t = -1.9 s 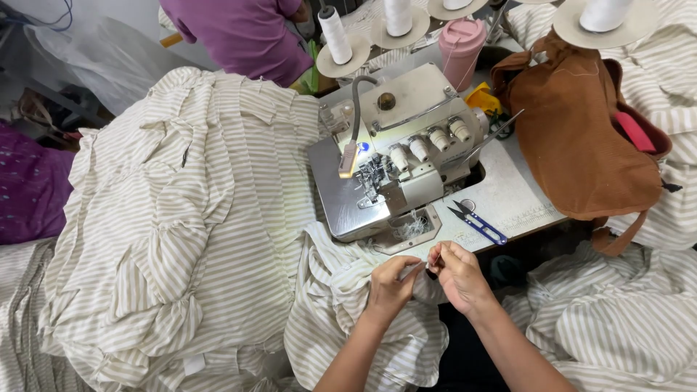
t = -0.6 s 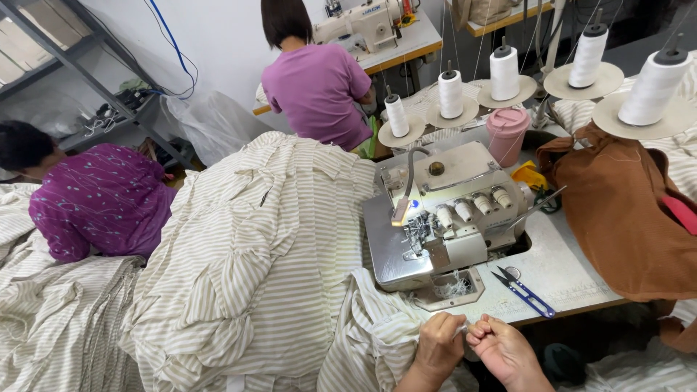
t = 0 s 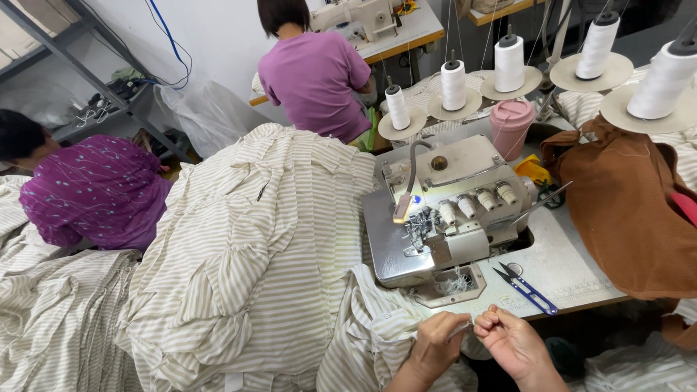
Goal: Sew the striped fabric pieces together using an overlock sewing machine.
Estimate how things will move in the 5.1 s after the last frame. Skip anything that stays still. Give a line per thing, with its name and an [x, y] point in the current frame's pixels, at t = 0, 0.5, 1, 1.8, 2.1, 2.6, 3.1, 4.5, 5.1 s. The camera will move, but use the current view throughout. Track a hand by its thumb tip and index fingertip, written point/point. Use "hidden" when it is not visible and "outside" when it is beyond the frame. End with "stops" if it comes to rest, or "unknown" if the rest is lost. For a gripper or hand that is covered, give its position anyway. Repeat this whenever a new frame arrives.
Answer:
beige and white striped garment: [381, 335] [380, 334] [381, 335] [380, 334] [383, 336] [388, 338] [417, 364] [408, 362] [411, 377]
left hand: [461, 323]/[468, 318] [470, 325]/[463, 317] [467, 326]/[467, 315] [466, 311]/[465, 311] [465, 328]/[468, 304] [482, 345]/[484, 325] [490, 326]/[491, 326] outside [404, 354]/[425, 342]
right hand: [490, 307]/[495, 312] [480, 317]/[492, 325] [495, 310]/[500, 312] [498, 310]/[497, 316] [469, 332]/[467, 328] [521, 314]/[515, 323] [625, 348]/[626, 348] outside [600, 247]/[589, 247]

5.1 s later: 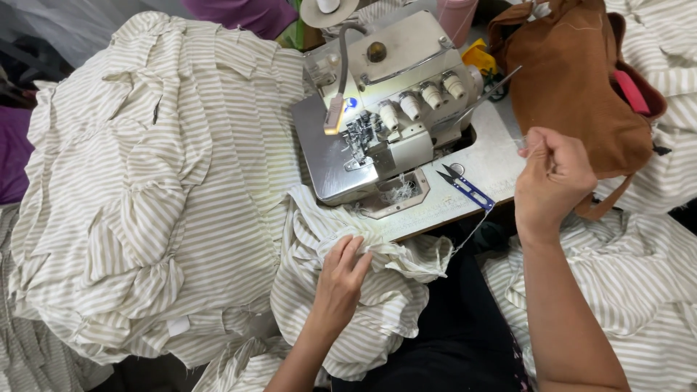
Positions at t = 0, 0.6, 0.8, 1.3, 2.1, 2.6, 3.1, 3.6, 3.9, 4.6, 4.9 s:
beige and white striped garment: [357, 285] [336, 262] [325, 253] [325, 251] [328, 262] [327, 262] [351, 284] [353, 279] [359, 276] stops
left hand: [349, 266]/[368, 252] [391, 252]/[395, 246] [385, 253]/[389, 250] [372, 252]/[381, 248] [379, 249]/[384, 246] [368, 245]/[374, 253] [368, 249]/[368, 246] [366, 256]/[369, 243] [369, 244]/[372, 241] [377, 244]/[383, 244] [373, 244]/[382, 243]
right hand: [538, 132]/[528, 134] [440, 253]/[456, 242] [439, 226]/[438, 237] [445, 194]/[446, 194] [436, 271]/[418, 248] [426, 254]/[415, 249] [413, 217]/[405, 221] [401, 205]/[397, 205] [397, 202]/[396, 201] [409, 201]/[407, 207] [405, 201]/[403, 209]

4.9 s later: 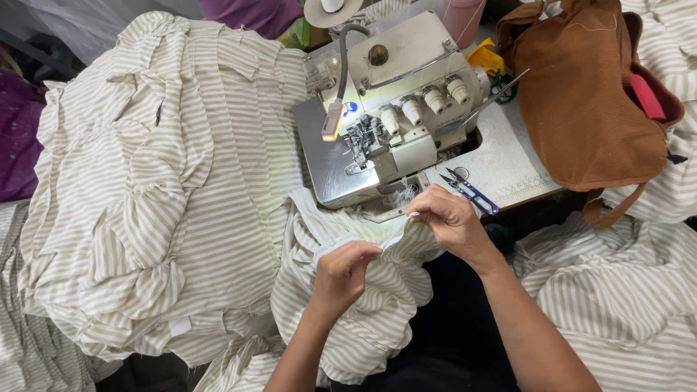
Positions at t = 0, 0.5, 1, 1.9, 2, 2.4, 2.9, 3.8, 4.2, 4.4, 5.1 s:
left hand: [373, 253]/[382, 253] [376, 252]/[380, 255] [378, 254]/[377, 245] [366, 247]/[386, 243] [366, 244]/[384, 239] [370, 242]/[379, 233] [377, 245]/[379, 225] [367, 271]/[362, 251] [357, 288]/[347, 281] [347, 294]/[343, 289] [334, 286]/[338, 284]
right hand: [406, 212]/[405, 220] [406, 214]/[403, 219] [404, 216]/[402, 219] [386, 205]/[387, 201] [389, 204]/[393, 191] [382, 253]/[379, 251] [383, 252]/[386, 242] [387, 249]/[389, 253] [378, 253]/[380, 258] [370, 257]/[373, 260] [372, 256]/[368, 252]

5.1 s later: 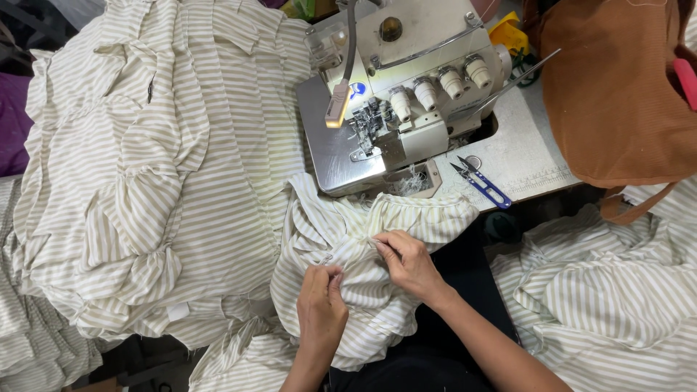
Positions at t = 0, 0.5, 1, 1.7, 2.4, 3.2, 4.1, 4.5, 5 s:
left hand: [336, 277]/[340, 275] [348, 262]/[346, 260] [355, 256]/[352, 259] [366, 251]/[361, 255] [377, 246]/[380, 248] [373, 257]/[375, 259] [369, 248]/[373, 250] [374, 246]/[375, 247] [378, 242]/[378, 244]
right hand: [377, 247]/[373, 242] [378, 247]/[376, 245] [393, 245]/[384, 245] [390, 229]/[388, 235] [401, 235]/[409, 232] [410, 227]/[402, 212] [405, 212]/[401, 223] [399, 203]/[394, 214] [391, 197]/[387, 191]

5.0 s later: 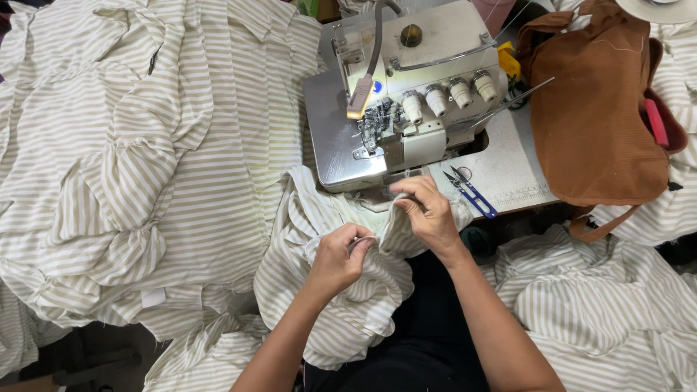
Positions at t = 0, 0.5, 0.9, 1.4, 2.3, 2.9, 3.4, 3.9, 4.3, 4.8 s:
left hand: [375, 239]/[374, 242] [373, 234]/[376, 234] [376, 236]/[377, 237] [376, 238]/[379, 239] [375, 236]/[381, 235] [378, 238]/[380, 236] [379, 261]/[378, 241] [322, 271]/[322, 273] [321, 271]/[321, 268] [328, 260]/[328, 261]
right hand: [394, 196]/[390, 190] [376, 249]/[383, 240] [378, 246]/[379, 241] [382, 242]/[382, 241] [388, 238]/[381, 237] [381, 243]/[383, 238] [387, 240]/[386, 242] [363, 237]/[367, 242] [360, 237]/[364, 243] [359, 236]/[361, 243]

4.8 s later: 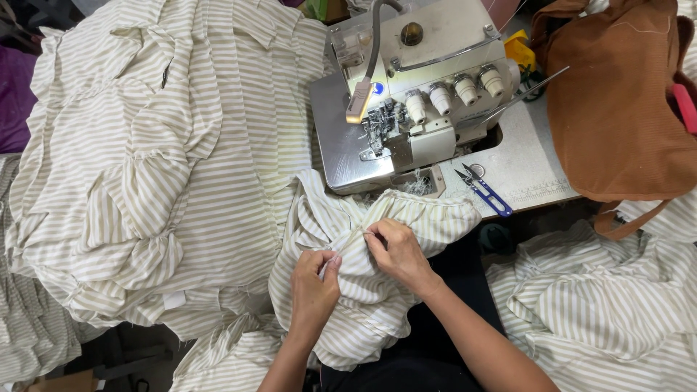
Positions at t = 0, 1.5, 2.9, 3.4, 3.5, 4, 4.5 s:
left hand: [338, 260]/[338, 260] [368, 239]/[368, 234] [388, 266]/[386, 264] [373, 239]/[372, 237] [375, 236]/[375, 235] [384, 241]/[382, 236] [384, 240]/[382, 237]
right hand: [368, 236]/[371, 242] [390, 229]/[386, 221] [422, 216]/[420, 213] [386, 251]/[387, 244] [384, 249]/[386, 247] [385, 249]/[388, 244] [385, 243]/[387, 242]

